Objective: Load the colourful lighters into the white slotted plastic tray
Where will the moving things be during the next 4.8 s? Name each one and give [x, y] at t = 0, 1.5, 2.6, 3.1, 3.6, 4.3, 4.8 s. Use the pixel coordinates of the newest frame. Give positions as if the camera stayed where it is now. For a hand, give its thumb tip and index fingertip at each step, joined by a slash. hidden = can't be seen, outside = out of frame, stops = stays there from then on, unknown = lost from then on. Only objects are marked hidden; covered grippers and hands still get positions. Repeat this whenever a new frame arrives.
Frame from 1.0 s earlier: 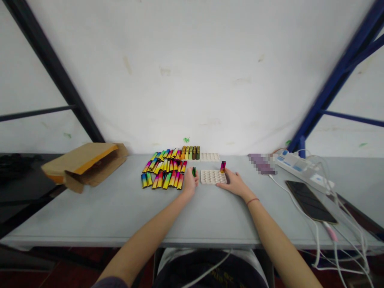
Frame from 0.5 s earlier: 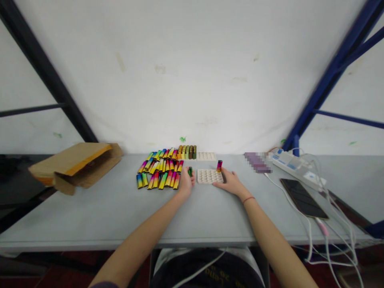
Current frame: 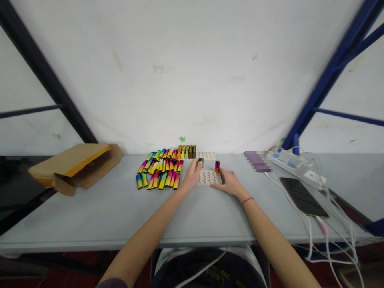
green and yellow gradient lighter: [200, 163] [218, 170] [218, 170] [218, 170] [218, 170] [218, 170] hidden
red and yellow gradient lighter: [180, 166] [181, 162] [189, 172] [186, 170] [183, 168] [194, 165] [212, 173]
left hand: [202, 163]/[202, 162] [184, 163]/[186, 162] [187, 159]/[188, 163] [184, 164]/[187, 172] [179, 165]/[183, 171] [194, 164]/[194, 163] [212, 174]/[214, 170]

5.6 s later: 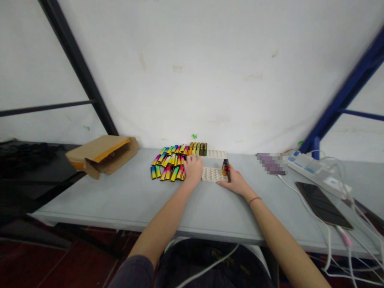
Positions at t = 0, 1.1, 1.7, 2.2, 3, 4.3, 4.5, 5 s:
magenta and yellow gradient lighter: hidden [203, 160] [204, 165] [200, 163] [210, 162] [228, 172] stops
left hand: [202, 161]/[202, 158] [210, 159]/[206, 162] [203, 156]/[204, 167] [198, 156]/[200, 164] [213, 158]/[212, 158] [224, 171]/[227, 164] [204, 164]/[203, 159] [188, 169]/[179, 168]
right hand: [218, 181]/[225, 163] [219, 181]/[222, 168] stops

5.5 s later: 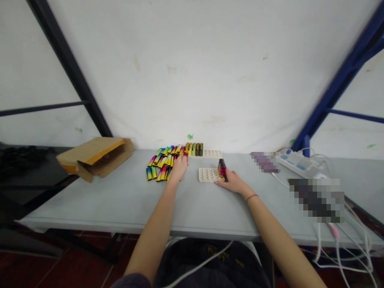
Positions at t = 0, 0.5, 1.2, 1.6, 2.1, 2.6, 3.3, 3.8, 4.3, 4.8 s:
red and yellow gradient lighter: [182, 158] [193, 165] [194, 165] [193, 165] [196, 162] [195, 164] [195, 163] [206, 161] [223, 172] [223, 172]
left hand: [186, 157]/[188, 161] [188, 151]/[195, 163] [191, 160]/[195, 166] [190, 160]/[194, 167] [191, 155]/[196, 158] [193, 156]/[194, 159] [193, 157]/[193, 157] [210, 161]/[208, 159] [223, 174]/[224, 168] [223, 173]/[221, 169]

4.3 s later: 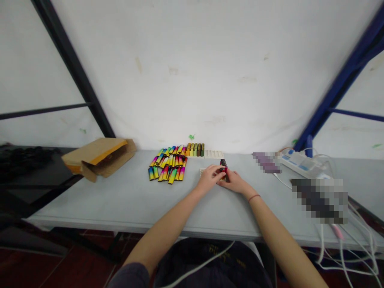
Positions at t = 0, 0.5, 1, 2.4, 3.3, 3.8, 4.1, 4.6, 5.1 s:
left hand: [224, 174]/[225, 168] [224, 173]/[222, 169] [214, 169]/[215, 163] [192, 170]/[193, 166] [200, 158]/[198, 163] [198, 161]/[198, 165] [199, 159]/[198, 163] [196, 159]/[197, 161] [198, 159]/[195, 155]

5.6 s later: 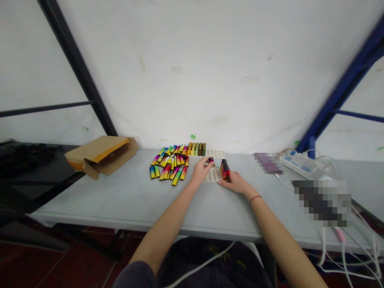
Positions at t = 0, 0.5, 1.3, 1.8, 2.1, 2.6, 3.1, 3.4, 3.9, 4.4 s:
magenta and yellow gradient lighter: [209, 162] [217, 165] [218, 165] [218, 165] [218, 165] [218, 165] [218, 165] [218, 165] [218, 165] hidden
red and yellow gradient lighter: hidden hidden hidden [190, 159] [192, 162] [190, 162] [193, 163] [192, 162] [194, 162] [215, 166]
left hand: [212, 163]/[213, 159] [216, 167]/[218, 160] [186, 168]/[181, 169] [194, 158]/[194, 162] [189, 152]/[193, 157] [186, 154]/[191, 163] [189, 157]/[193, 164] [188, 156]/[193, 164] [191, 154]/[195, 162] [217, 167]/[219, 164]

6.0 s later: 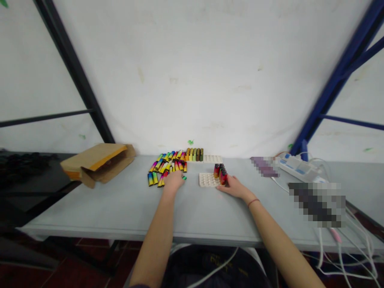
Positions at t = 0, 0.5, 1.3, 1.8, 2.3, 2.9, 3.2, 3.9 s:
green and yellow gradient lighter: [184, 178] [190, 164] [192, 168] [190, 168] [188, 168] [211, 171] [216, 173] [216, 174]
left hand: [183, 183]/[183, 180] [194, 163]/[193, 163] [189, 162]/[193, 170] [187, 164]/[190, 170] [185, 164]/[190, 169] [213, 171]/[214, 167] [216, 175]/[217, 168] [185, 174]/[183, 173]

